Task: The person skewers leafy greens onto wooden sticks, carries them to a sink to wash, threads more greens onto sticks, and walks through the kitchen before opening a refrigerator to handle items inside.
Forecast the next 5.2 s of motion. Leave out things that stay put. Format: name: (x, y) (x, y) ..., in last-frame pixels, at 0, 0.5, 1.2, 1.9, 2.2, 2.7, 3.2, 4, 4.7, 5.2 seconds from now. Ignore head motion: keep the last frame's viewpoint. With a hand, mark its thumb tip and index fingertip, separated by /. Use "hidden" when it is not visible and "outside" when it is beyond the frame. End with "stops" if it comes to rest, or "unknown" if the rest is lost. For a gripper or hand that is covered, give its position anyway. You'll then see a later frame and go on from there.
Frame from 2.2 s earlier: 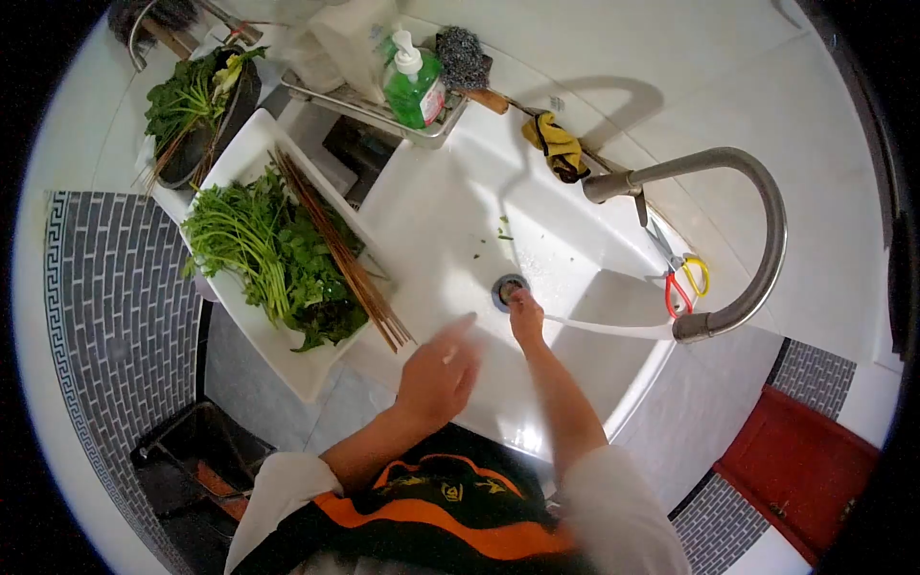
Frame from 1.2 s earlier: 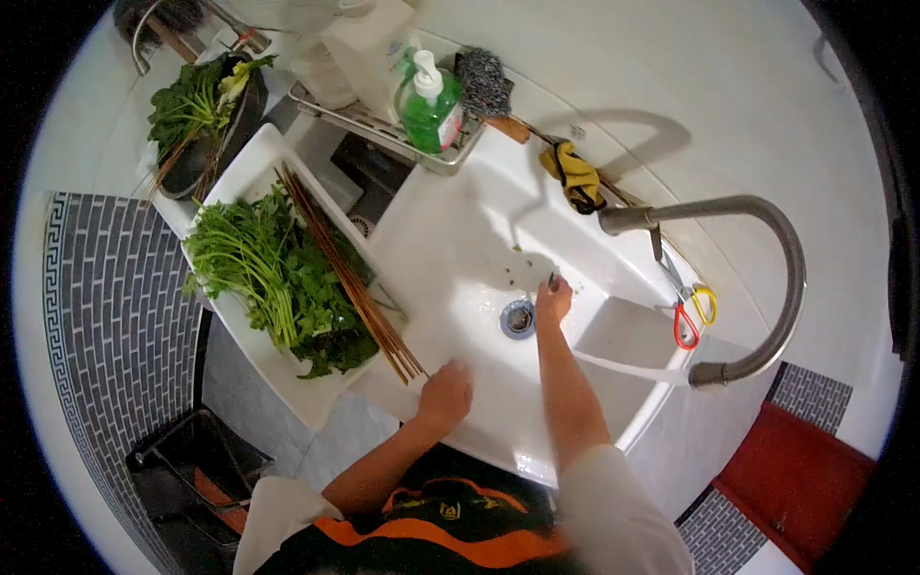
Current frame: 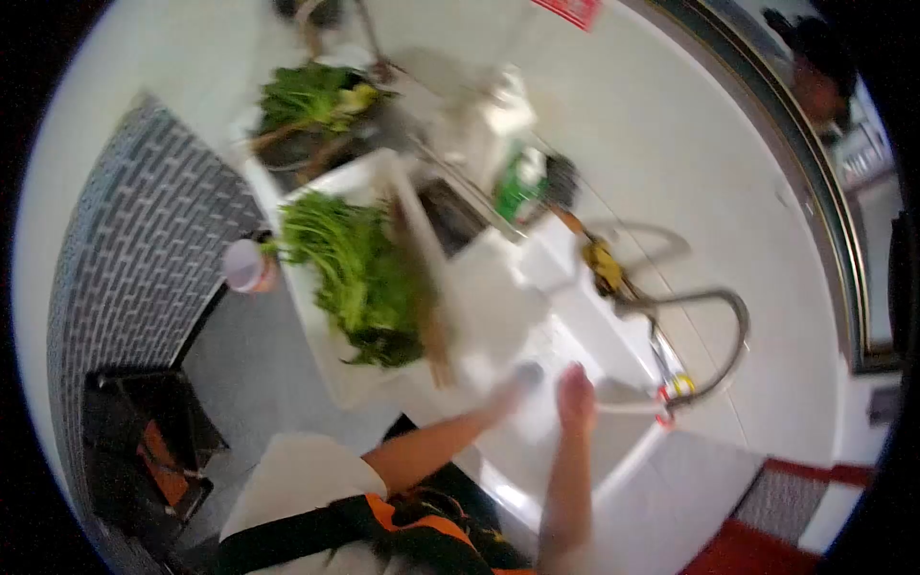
scissors with red and yellow handles: (670, 379) (670, 379) (670, 379) (663, 385) (633, 413) (644, 448) (676, 402) (672, 388) stops
left hand: (514, 386)/(523, 382) (593, 372)/(606, 379) (608, 393)/(609, 394) (566, 375)/(567, 373) (556, 340)/(557, 339) (554, 384)/(558, 387) (573, 399)/(578, 401) (548, 393)/(547, 390) (529, 421)/(529, 408) (485, 423)/(524, 425)
right hand: (585, 375)/(581, 368) (604, 378)/(605, 378) (593, 382)/(594, 374) (656, 405)/(671, 384) (618, 426)/(637, 404) (631, 467)/(652, 442) (663, 415)/(677, 394) (641, 376)/(637, 365) (634, 404)/(621, 394) (595, 435)/(601, 425)

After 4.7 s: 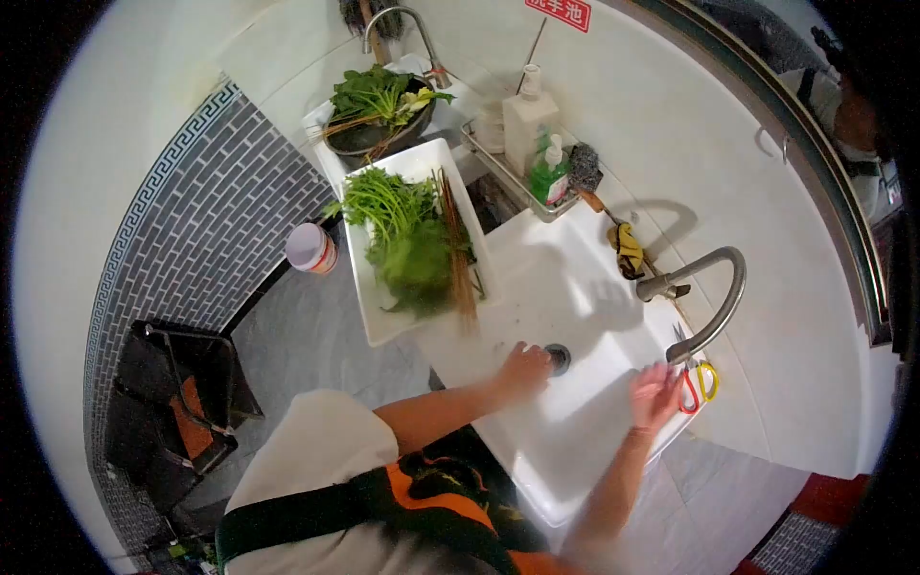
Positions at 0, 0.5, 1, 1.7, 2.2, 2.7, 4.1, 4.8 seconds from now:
white plastic tray with loose leaves: (414, 241) (414, 241) (414, 241) (424, 250) (414, 351) (306, 568) outside outside
bunch of long-stemmed leafy greens: (391, 223) (391, 223) (391, 223) (393, 212) (367, 302) outside hidden outside
left hand: (544, 381)/(545, 369) (494, 358)/(530, 363) (380, 234)/(403, 233) (387, 234)/(407, 239) (340, 362)/(339, 369) outside unknown
right hand: (648, 376)/(637, 367) (603, 395)/(611, 388) (398, 268)/(405, 263) (387, 334)/(397, 333) (313, 433)/(329, 426) (226, 529)/(238, 533) (218, 546)/(230, 554) (215, 544)/(228, 549)

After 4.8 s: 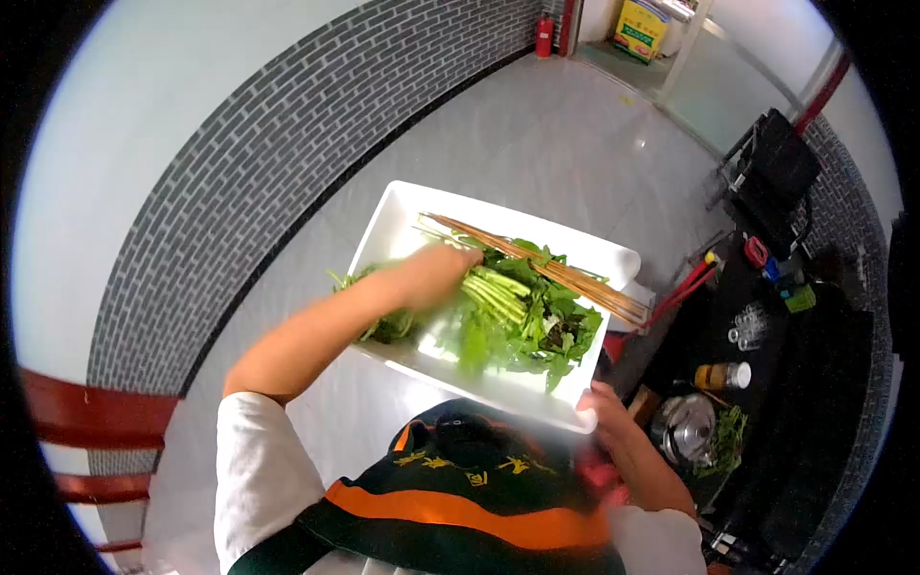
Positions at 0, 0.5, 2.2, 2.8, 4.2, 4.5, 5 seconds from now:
white plastic tray with loose leaves: (486, 302) (496, 296) hidden (809, 46) (705, 10) outside outside
bunch of long-stemmed leafy greens: (431, 292) (432, 293) hidden hidden (702, 8) outside outside
bundle of wooden skewers: (542, 267) (542, 267) (542, 267) (542, 267) (706, 12) (694, 2) outside

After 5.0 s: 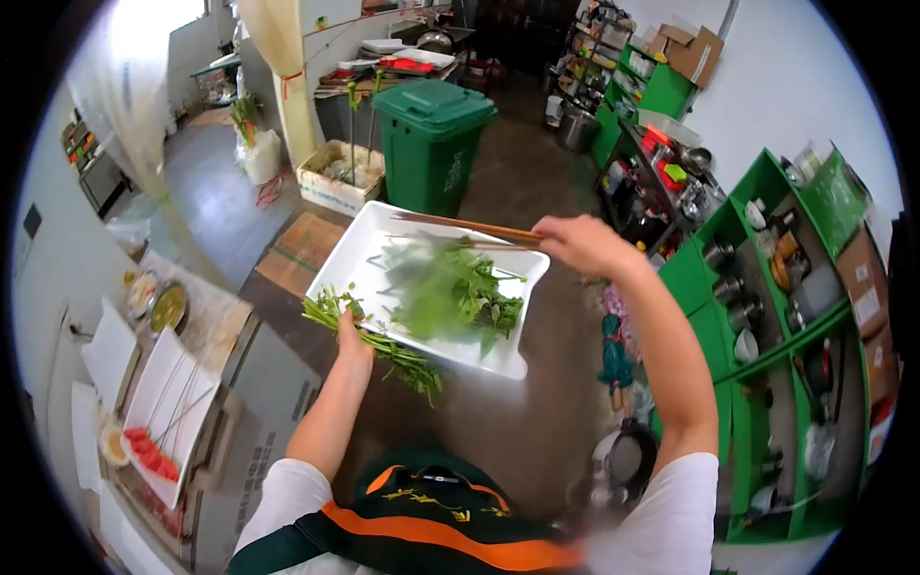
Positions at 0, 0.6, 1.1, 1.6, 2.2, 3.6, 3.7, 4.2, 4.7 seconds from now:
white plastic tray with loose leaves: (428, 289) (531, 145) (535, 97) (481, 69) (424, 50) (426, 18) stops
bunch of long-stemmed leafy greens: (374, 342) (500, 163) (519, 108) (477, 85) (431, 70) (400, 28) stops
bundle of wooden skewers: (474, 229) (581, 73) (579, 50) (519, 36) (428, 53) (433, 28) stops
left hand: (346, 306)/(355, 303) (488, 139)/(492, 142) (509, 95)/(508, 98) (464, 76)/(461, 80) (422, 64)/(419, 68) (396, 33)/(391, 31) (394, 38)/(391, 35) (399, 25)/(395, 27) (396, 27)/(393, 28)
right hand: (546, 249)/(541, 240) (611, 120)/(614, 125) (594, 76)/(593, 79) (526, 46)/(524, 49) (438, 62)/(435, 62) (403, 18)/(398, 20) stops

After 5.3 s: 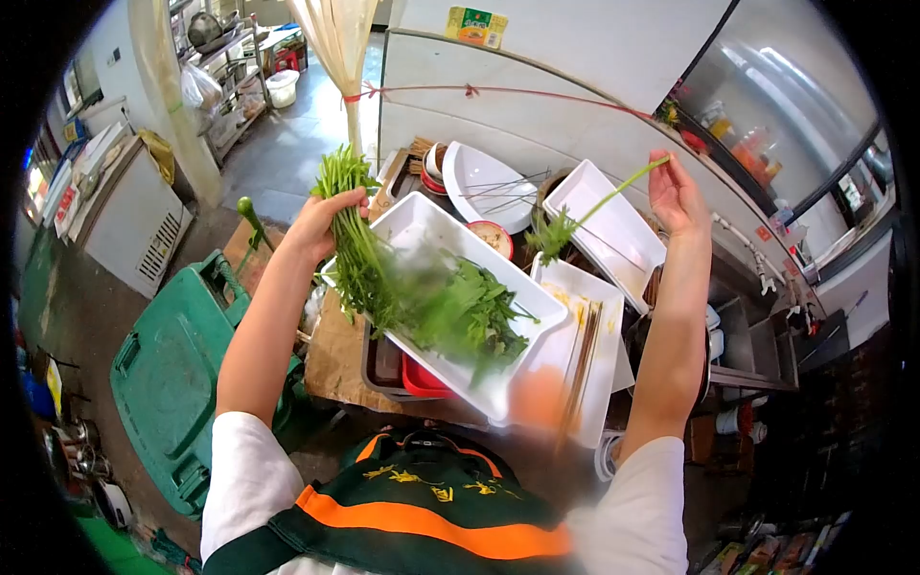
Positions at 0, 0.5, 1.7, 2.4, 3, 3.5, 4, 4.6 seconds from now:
bunch of long-stemmed leafy greens: (356, 244) (397, 235) (429, 234) (398, 234) (416, 229) (366, 242) (408, 236) (422, 287)
single long leafy stalk: (597, 206) (601, 237) (463, 171) (424, 145) (472, 153) (555, 188) (592, 236) (453, 184)
left hand: (361, 192)/(363, 193) (424, 192)/(418, 188) (461, 203)/(458, 191) (428, 185)/(429, 176) (454, 217)/(454, 196) (394, 200)/(396, 200) (462, 260)/(463, 213) (439, 214)/(448, 184)
right hand: (674, 155)/(666, 153) (658, 146)/(651, 147) (506, 120)/(497, 126) (495, 259)/(492, 259) (484, 122)/(468, 126) (674, 118)/(648, 100) (682, 155)/(656, 143) (485, 123)/(455, 124)

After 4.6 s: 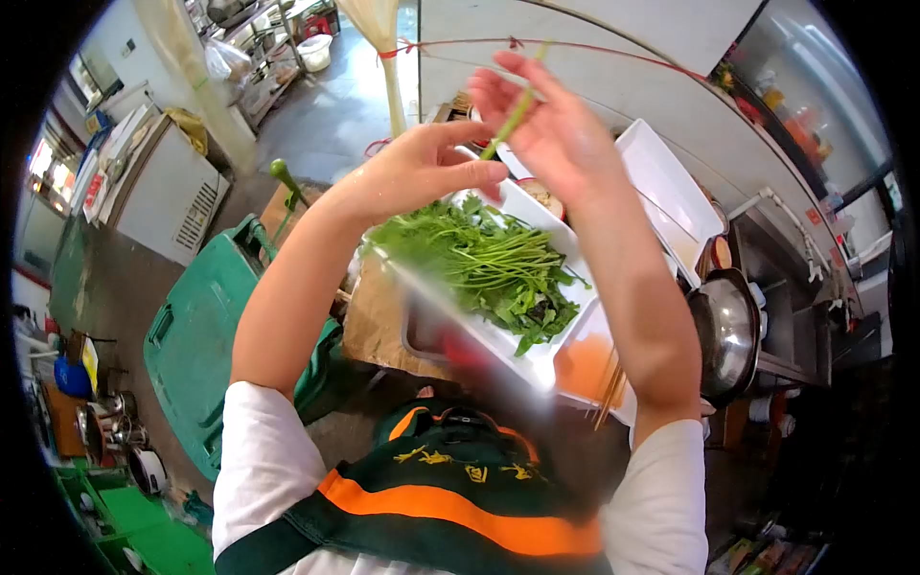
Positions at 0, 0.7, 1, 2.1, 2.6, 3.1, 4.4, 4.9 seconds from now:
bunch of long-stemmed leafy greens: (471, 247) (471, 247) (471, 247) (471, 247) (471, 247) (467, 244) (504, 181) (497, 194)
single long leafy stalk: (503, 132) (281, 255) (290, 270) (312, 263) (305, 264) (311, 270) (320, 239) hidden
left hand: (487, 166)/(497, 134) (306, 265)/(311, 253) (316, 283)/(320, 272) (335, 285)/(342, 261) (329, 292)/(337, 268) (330, 299)/(337, 275) (335, 251)/(351, 234) (507, 219)/(527, 156)
right hand: (538, 64)/(502, 66) (499, 237)/(496, 222) (515, 236)/(516, 215) (540, 200)/(537, 195) (550, 181)/(539, 176) (507, 278)/(509, 230) (535, 169)/(529, 177) (513, 204)/(507, 185)

